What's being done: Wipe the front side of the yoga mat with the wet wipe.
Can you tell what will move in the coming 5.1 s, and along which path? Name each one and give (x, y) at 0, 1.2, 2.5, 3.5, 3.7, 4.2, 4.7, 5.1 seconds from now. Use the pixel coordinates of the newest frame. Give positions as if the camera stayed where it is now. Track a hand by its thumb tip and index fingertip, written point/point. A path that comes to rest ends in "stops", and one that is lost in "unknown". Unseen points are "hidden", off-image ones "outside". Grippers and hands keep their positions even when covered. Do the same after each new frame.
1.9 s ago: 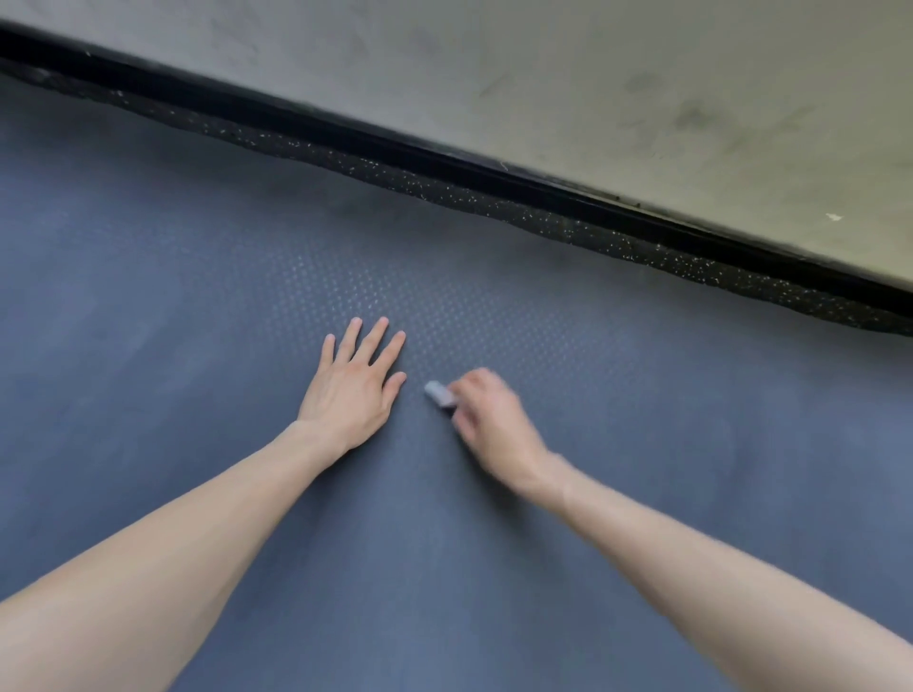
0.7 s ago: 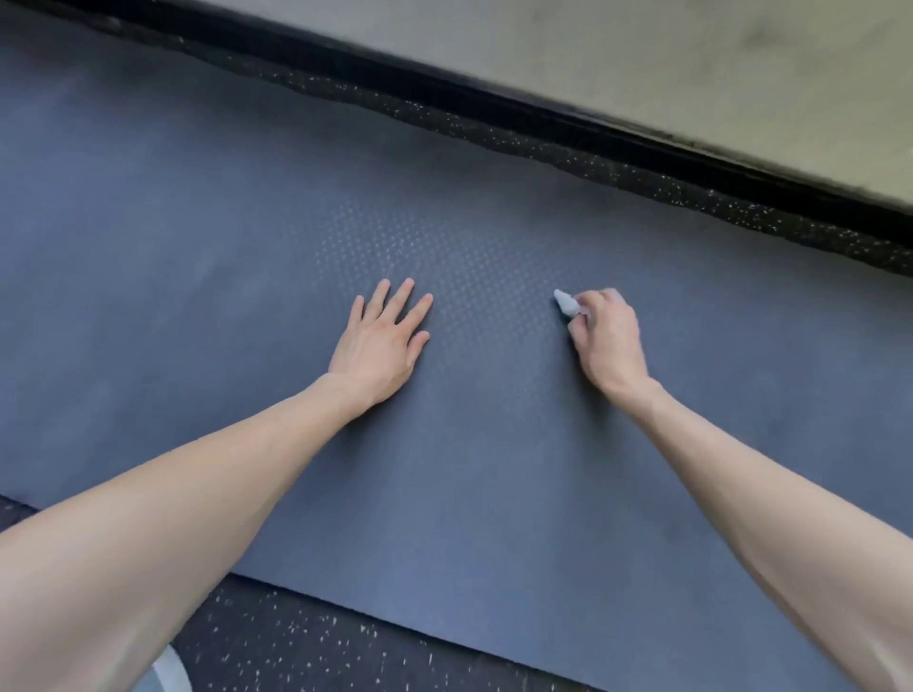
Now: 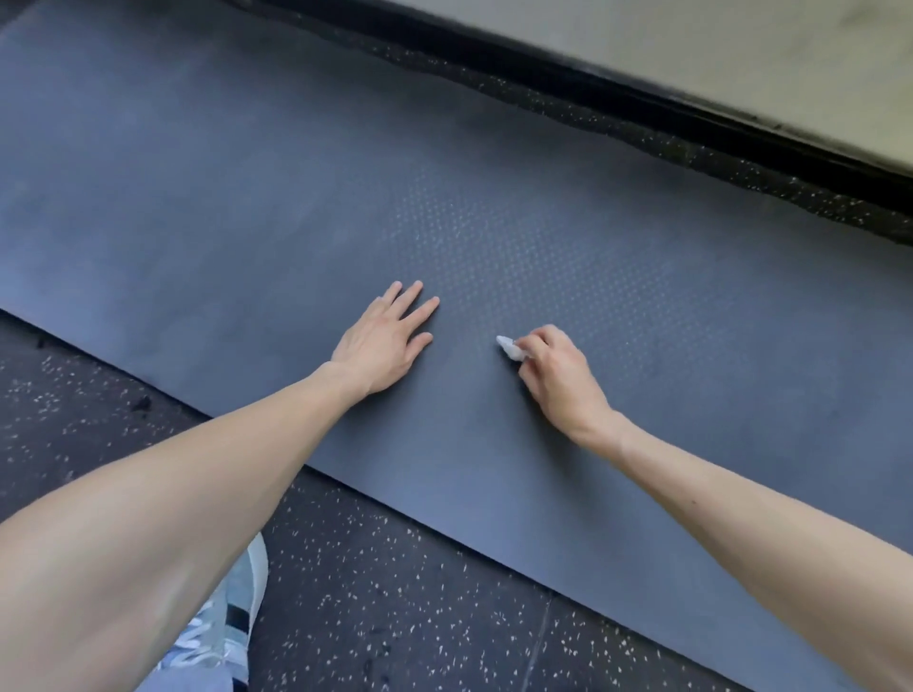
white wet wipe: (512, 348) (631, 302) (701, 178) (597, 245) (680, 237) (609, 275) (702, 229) (681, 259)
left hand: (427, 331)/(432, 295) (494, 326)/(484, 295) (567, 235)/(545, 210) (577, 230)/(557, 192) (582, 229)/(558, 191) (579, 232)/(555, 194) (565, 282)/(540, 245) (565, 282)/(538, 245)
right hand: (528, 361)/(522, 358) (651, 308)/(641, 305) (713, 189)/(701, 188) (615, 256)/(601, 249) (699, 235)/(686, 238) (631, 287)/(617, 280) (718, 245)/(705, 239) (693, 266)/(691, 261)

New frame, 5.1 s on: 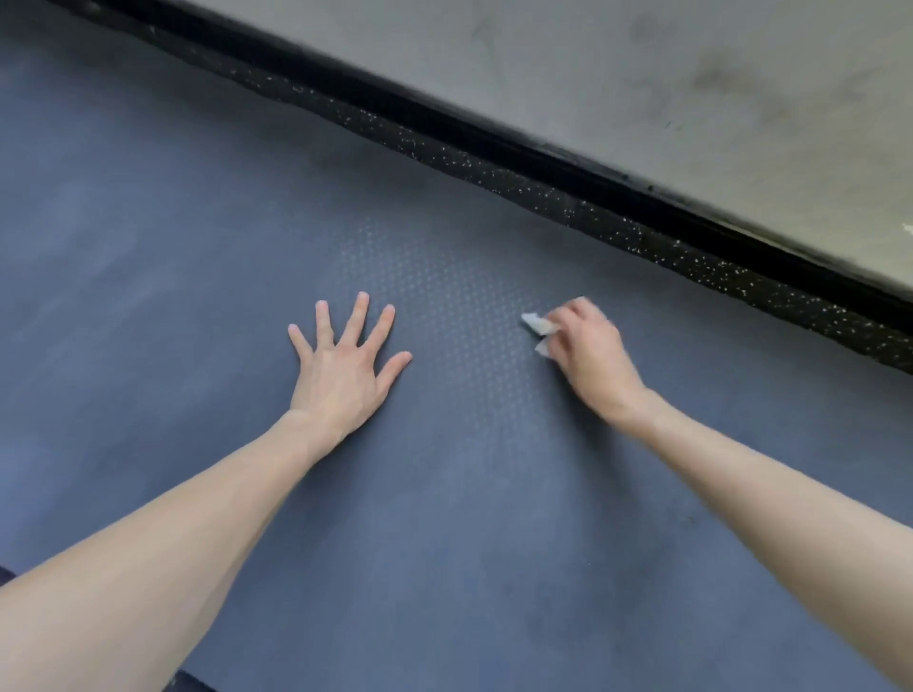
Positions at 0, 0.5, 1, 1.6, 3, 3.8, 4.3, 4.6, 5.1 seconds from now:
white wet wipe: (541, 330) (384, 467) (458, 424) (409, 458) (407, 544) (414, 524) (431, 493) (502, 405) (459, 441)
left hand: (404, 354)/(385, 307) (398, 359)/(378, 310) (314, 475)/(301, 422) (264, 501)/(256, 448) (347, 504)/(326, 442) (394, 438)/(373, 383) (414, 433)/(391, 379) (415, 419)/(392, 380) (463, 365)/(460, 319)
right hand: (552, 339)/(552, 333) (418, 475)/(404, 471) (480, 442)/(468, 437) (437, 472)/(425, 470) (438, 555)/(426, 557) (452, 521)/(444, 522) (464, 504)/(449, 496) (515, 409)/(514, 405) (486, 447)/(475, 443)

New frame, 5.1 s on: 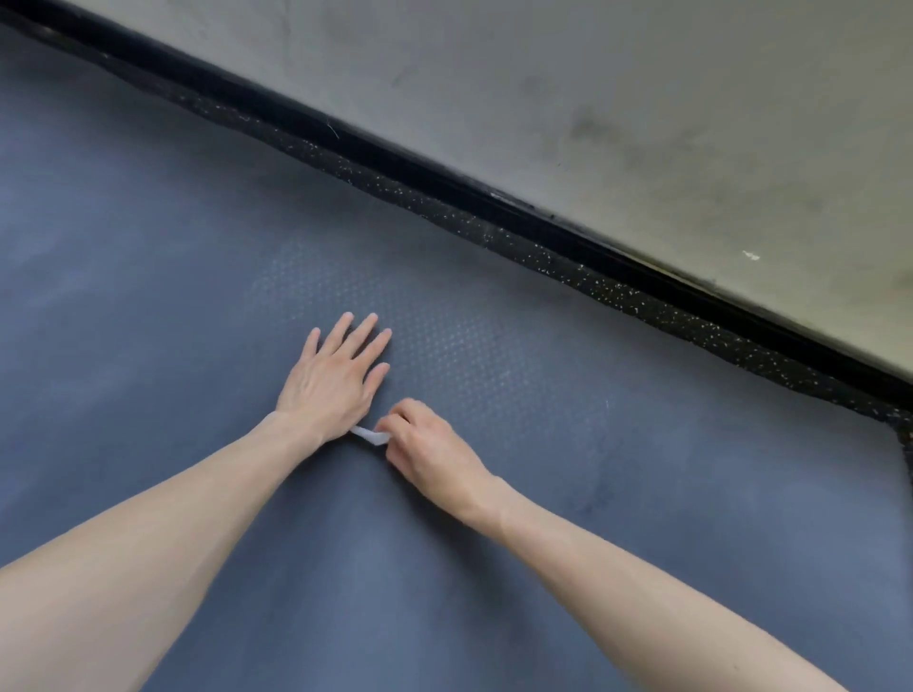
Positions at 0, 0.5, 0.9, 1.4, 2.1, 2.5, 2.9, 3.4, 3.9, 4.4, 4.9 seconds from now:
white wet wipe: (372, 435) (420, 373) (509, 308) (505, 301) (567, 305) (470, 340) (593, 316) (470, 372) (439, 400) (567, 376) (493, 406)
left hand: (381, 364)/(382, 323) (390, 359)/(378, 332) (420, 332)/(409, 301) (452, 315)/(448, 278) (453, 316)/(445, 279) (451, 316)/(445, 279) (452, 321)/(444, 285) (434, 364)/(431, 320) (419, 406)/(418, 360) (415, 406)/(416, 359) (404, 409)/(404, 362)
right hand: (398, 440)/(388, 438) (444, 387)/(434, 378) (522, 318)/(517, 315) (520, 305)/(510, 304) (582, 317)/(573, 311) (486, 353)/(476, 345) (612, 324)/(602, 321) (489, 386)/(484, 382) (457, 419)/(447, 412) (584, 383)/(578, 387) (508, 414)/(505, 417)

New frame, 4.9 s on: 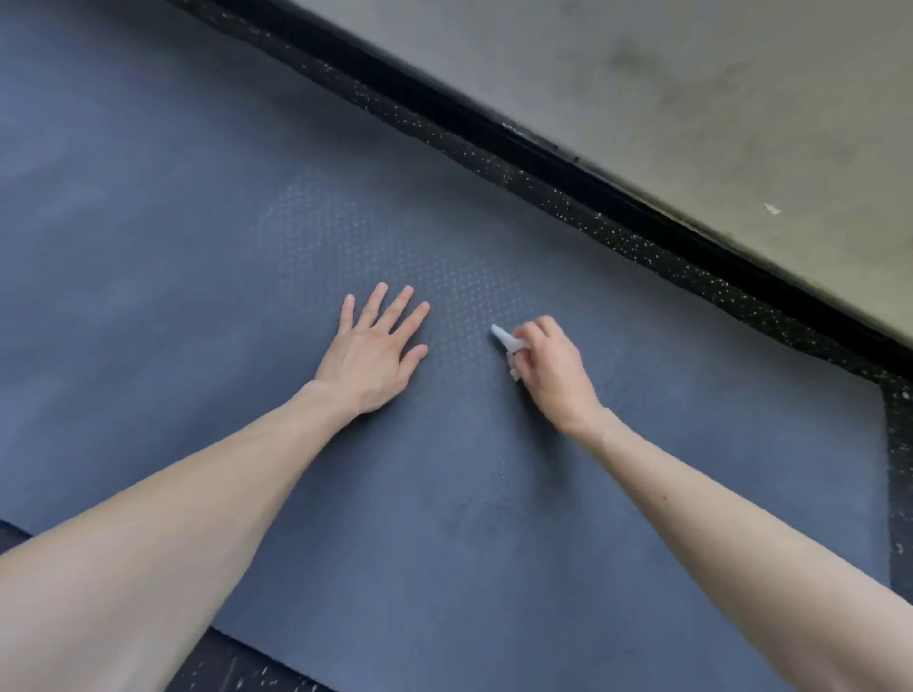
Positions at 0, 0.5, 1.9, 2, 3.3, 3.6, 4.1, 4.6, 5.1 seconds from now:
white wet wipe: (509, 344) (392, 468) (308, 644) (327, 610) (419, 581) (475, 474) (515, 439) (500, 440) (547, 351)
left hand: (422, 342)/(423, 297) (389, 393)/(386, 343) (338, 497)/(326, 441) (336, 500)/(326, 443) (388, 491)/(375, 435) (390, 489)/(377, 434) (400, 461)/(377, 404) (421, 450)/(395, 398) (441, 419)/(423, 369)
right hand: (523, 351)/(520, 356) (423, 484)/(409, 484) (358, 635)/(340, 644) (366, 599)/(353, 604) (450, 581)/(445, 576) (498, 494)/(484, 486) (525, 437)/(514, 426) (516, 458)/(505, 445) (562, 359)/(564, 368)

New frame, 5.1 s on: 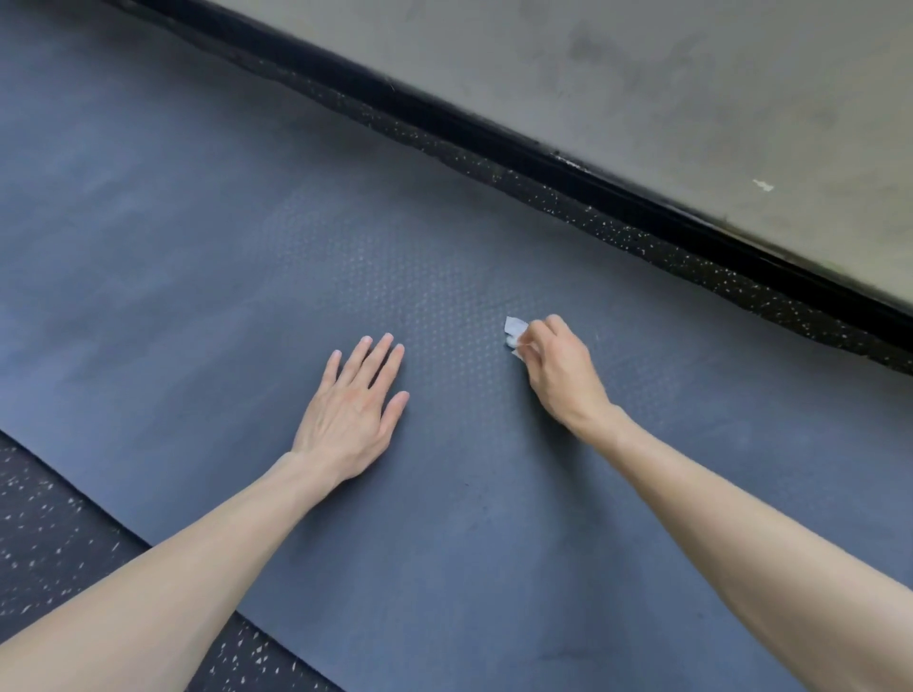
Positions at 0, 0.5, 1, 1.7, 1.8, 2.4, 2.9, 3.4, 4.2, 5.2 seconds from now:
white wet wipe: (515, 334) (518, 297) (513, 292) (606, 256) (662, 257) (669, 286) (596, 310) (509, 377) (498, 382) (626, 377)
left hand: (399, 391)/(392, 348) (433, 356)/(429, 323) (495, 276)/(493, 248) (506, 294)/(496, 253) (506, 294)/(496, 253) (505, 295)/(494, 255) (509, 336)/(498, 292) (492, 364)/(486, 321) (473, 381)/(467, 336) (472, 382)/(466, 336)
right hand: (529, 342)/(534, 351) (534, 290)/(544, 304) (533, 290)/(531, 294) (621, 259)/(617, 260) (680, 256)/(675, 263) (686, 283)/(680, 290) (612, 315)/(609, 320) (523, 394)/(517, 392) (520, 400)/(519, 402) (639, 389)/(637, 399)

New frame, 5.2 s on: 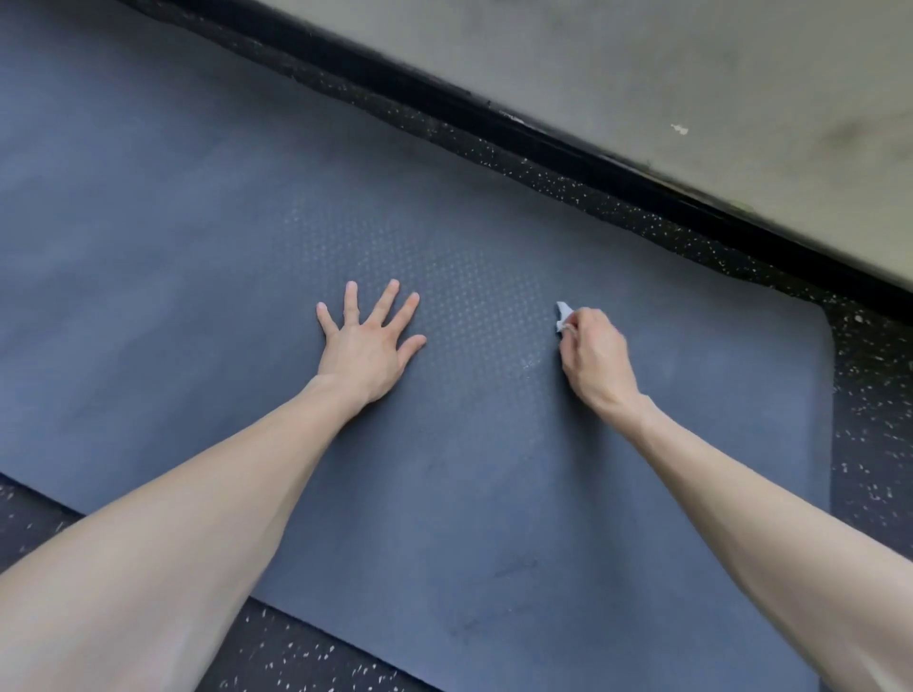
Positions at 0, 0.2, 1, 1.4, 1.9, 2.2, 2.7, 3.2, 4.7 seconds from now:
white wet wipe: (565, 318) (415, 423) (363, 466) (367, 463) (447, 409) (324, 564) (590, 350) (574, 293) (634, 260)
left hand: (420, 334)/(411, 291) (417, 336)/(410, 293) (358, 405)/(353, 356) (342, 435)/(340, 382) (279, 498)/(278, 440) (302, 478)/(296, 439) (566, 333)/(568, 333) (558, 261)/(561, 253) (558, 250)/(565, 217)
right hand: (577, 328)/(575, 338) (437, 437)/(435, 436) (389, 480)/(393, 475) (396, 488)/(385, 478) (461, 427)/(468, 424) (345, 577)/(365, 571) (589, 326)/(576, 322) (592, 271)/(587, 273) (643, 268)/(639, 261)

